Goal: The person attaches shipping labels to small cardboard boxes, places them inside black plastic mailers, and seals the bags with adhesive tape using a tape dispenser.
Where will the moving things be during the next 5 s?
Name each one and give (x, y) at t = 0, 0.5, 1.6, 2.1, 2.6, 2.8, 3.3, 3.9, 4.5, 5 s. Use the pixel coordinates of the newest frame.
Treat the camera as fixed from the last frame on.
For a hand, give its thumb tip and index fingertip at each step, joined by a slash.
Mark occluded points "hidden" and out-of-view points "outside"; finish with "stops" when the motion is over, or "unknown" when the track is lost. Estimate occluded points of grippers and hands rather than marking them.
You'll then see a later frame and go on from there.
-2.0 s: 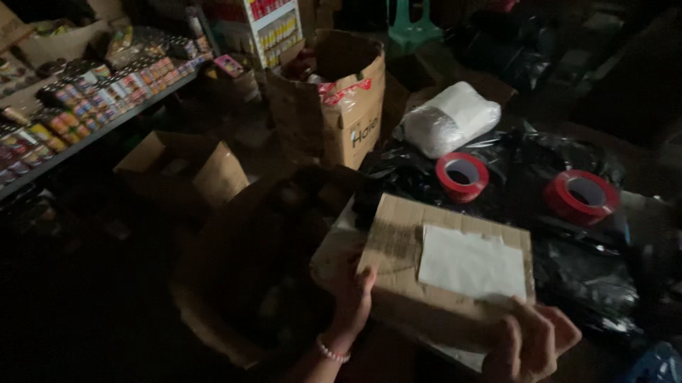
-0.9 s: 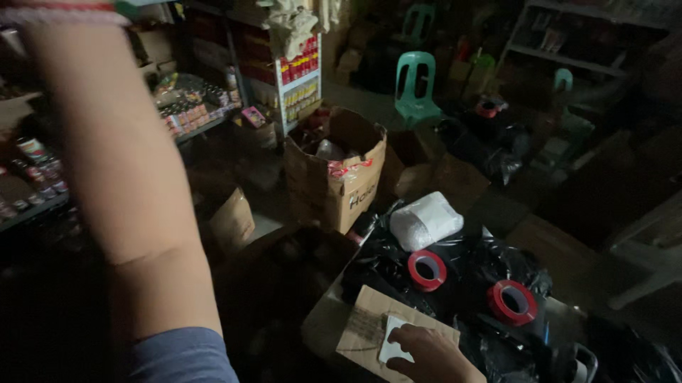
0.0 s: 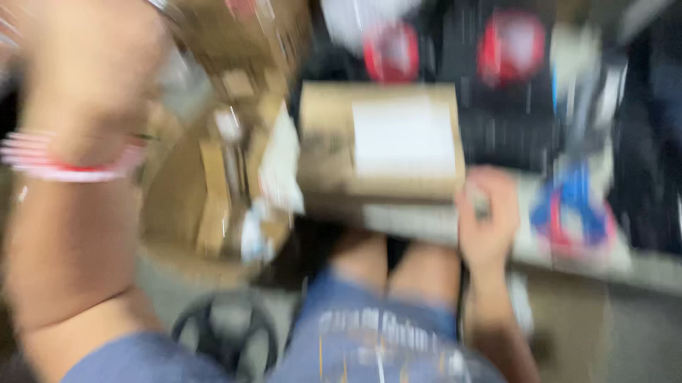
small taped cardboard box: (380, 146) (366, 179) (365, 171) (366, 178) (373, 178) (367, 169) stops
white printed shipping label: (404, 137) (404, 137) (392, 166) (386, 170) (470, 199) (454, 235) (399, 272) (391, 263) (409, 301) (363, 229)
white paper slip: hidden hidden hidden hidden hidden hidden hidden (411, 305) (365, 294) (361, 288)
left hand: (280, 111)/(278, 75) (312, 160)/(303, 149) (307, 161)/(309, 147) (324, 166)/(324, 138) (335, 166)/(339, 145) (363, 185)/(362, 174) (372, 258)/(368, 260) (358, 266)/(357, 257) (366, 257)/(370, 255) (356, 247)/(363, 248)
right hand: (464, 197)/(473, 186) (450, 230)/(434, 220) (345, 147)/(371, 118) (359, 143)/(373, 139) (523, 184)/(525, 175) (527, 222)/(520, 232) (435, 242)/(440, 250) (409, 281)/(411, 277) (402, 265)/(390, 265) (416, 260)/(400, 239)

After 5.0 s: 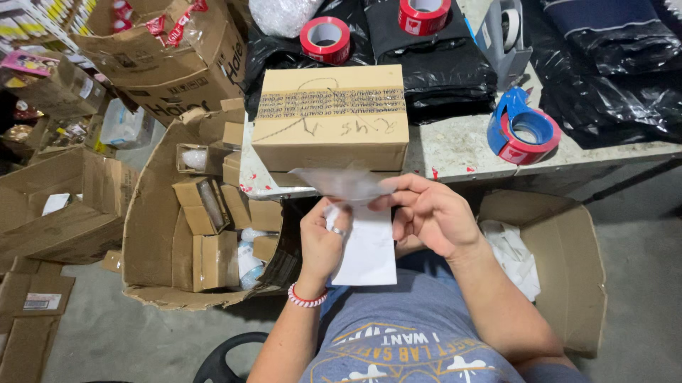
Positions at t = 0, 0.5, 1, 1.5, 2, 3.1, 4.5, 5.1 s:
white printed shipping label: (343, 186) (400, 163) (408, 173) (388, 153) (394, 159) (382, 220) (461, 115) (461, 115)
white paper slip: (364, 247) (370, 251) (370, 236) (372, 238) (366, 254) (318, 236) (229, 198) (251, 196)
left hand: (346, 209)/(353, 207) (368, 217)/(367, 218) (367, 217)/(362, 214) (373, 221)/(372, 200) (375, 225)/(380, 207) (325, 242)/(327, 242) (230, 202)/(231, 194) (270, 210)/(265, 186)
right hand: (411, 200)/(387, 185) (387, 195)/(387, 185) (395, 191)/(391, 181) (388, 197)/(386, 181) (395, 191)/(394, 174) (414, 204)/(404, 201) (537, 57)/(535, 60) (532, 34)/(531, 42)

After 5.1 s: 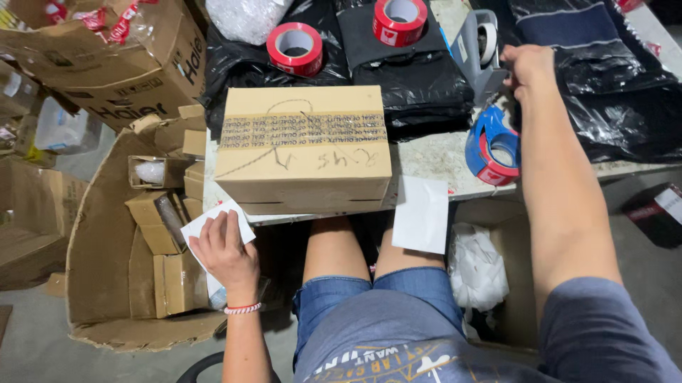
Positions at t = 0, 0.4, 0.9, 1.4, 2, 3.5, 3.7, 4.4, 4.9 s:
small taped cardboard box: (304, 146) (304, 146) (304, 146) (304, 146) (304, 146) (301, 172) (319, 182) (352, 165) (351, 170)
black plastic mailer bag: hidden hidden hidden hidden hidden hidden hidden (636, 117) (651, 121)
left hand: (239, 238)/(233, 213) (240, 242)/(227, 212) (229, 234)/(222, 213) (229, 238)/(224, 215) (223, 241)/(220, 217) (258, 164)/(225, 130) (269, 157)/(267, 117) (301, 132)/(303, 113) (303, 133)/(305, 115)
right hand: (506, 49)/(505, 57) (524, 92)/(535, 87) (322, 155)/(317, 160) (220, 200)/(197, 182) (233, 200)/(226, 183) (389, 139)/(393, 155) (443, 147)/(447, 152) (616, 108)/(616, 99) (612, 106)/(605, 96)

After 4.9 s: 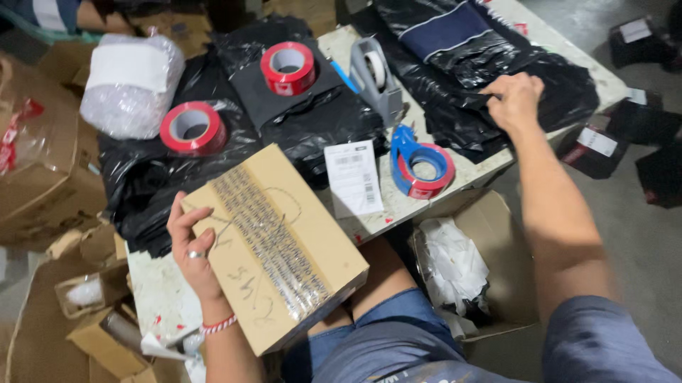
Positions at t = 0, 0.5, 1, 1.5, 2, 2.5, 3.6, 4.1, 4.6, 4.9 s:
small taped cardboard box: (274, 248) (273, 245) (256, 232) (256, 232) (256, 232) (321, 333) (311, 303) (323, 320) (327, 328) (320, 332)
black plastic mailer bag: (522, 106) (503, 133) (453, 203) (341, 244) (249, 164) (283, 216) (256, 173) (278, 189) (269, 204) (266, 222)
left hand: (209, 233)/(207, 212) (206, 235)/(201, 214) (326, 313)/(301, 270) (288, 301)/(292, 284) (166, 233)/(142, 212) (236, 285)/(220, 249) (219, 274)/(209, 259) (256, 303)/(240, 298) (267, 312)/(253, 304) (274, 344)/(261, 346)

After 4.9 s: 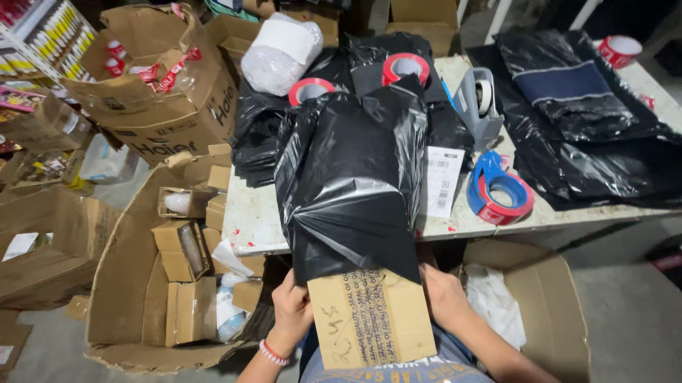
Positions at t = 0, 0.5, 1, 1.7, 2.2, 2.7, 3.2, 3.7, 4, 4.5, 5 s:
small taped cardboard box: (364, 293) (372, 340) (374, 324) (384, 249) hidden hidden hidden hidden hidden hidden hidden
black plastic mailer bag: (352, 186) (351, 202) (346, 203) (312, 191) (298, 202) (299, 202) (294, 211) (291, 213) (289, 209) (321, 203) (324, 214)
left hand: (322, 287)/(313, 282) (325, 306)/(307, 279) (329, 307)/(321, 280) (319, 300)/(313, 287) (300, 321)/(289, 297) (315, 290)/(301, 268) (323, 307)/(319, 297) (323, 304)/(324, 299) (333, 312)/(331, 302) (369, 324)/(380, 315) (376, 309)/(388, 295)
right hand: (413, 284)/(410, 266) (414, 291)/(414, 280) (405, 284)/(402, 270) (340, 270)/(331, 278) (331, 283)/(325, 283) (376, 250)/(374, 237) (387, 256)/(365, 247) (375, 250)/(359, 243) (376, 249)/(363, 237) (404, 247)/(387, 235) (394, 222)/(373, 214)

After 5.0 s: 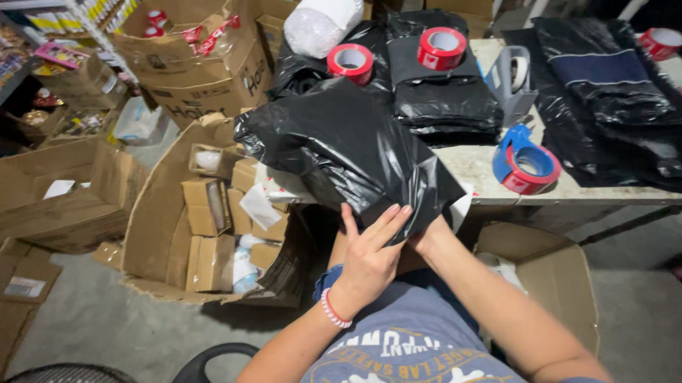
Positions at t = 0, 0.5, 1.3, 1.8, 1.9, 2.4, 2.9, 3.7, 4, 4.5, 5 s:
black plastic mailer bag: (352, 157) (341, 156) (303, 165) (309, 164) (313, 163) (311, 161) (315, 167) (319, 170) (311, 168) (315, 168) (324, 160)
left hand: (395, 243)/(409, 229) (393, 238)/(411, 219) (307, 270)/(303, 239) (283, 236)/(285, 213) (275, 237)/(281, 211) (299, 244)/(295, 234) (288, 262)/(293, 242) (359, 282)/(350, 286) (398, 272)/(384, 273) (199, 195)/(228, 187) (183, 152)/(173, 141)
right hand: (416, 176)/(396, 168) (409, 164)/(387, 156) (349, 170)/(334, 167) (349, 217)/(346, 206) (354, 214)/(355, 203) (318, 243)/(316, 237) (330, 231)/(323, 212) (376, 193)/(374, 172) (394, 208)/(378, 204) (376, 269)/(382, 259) (413, 211)/(405, 209)

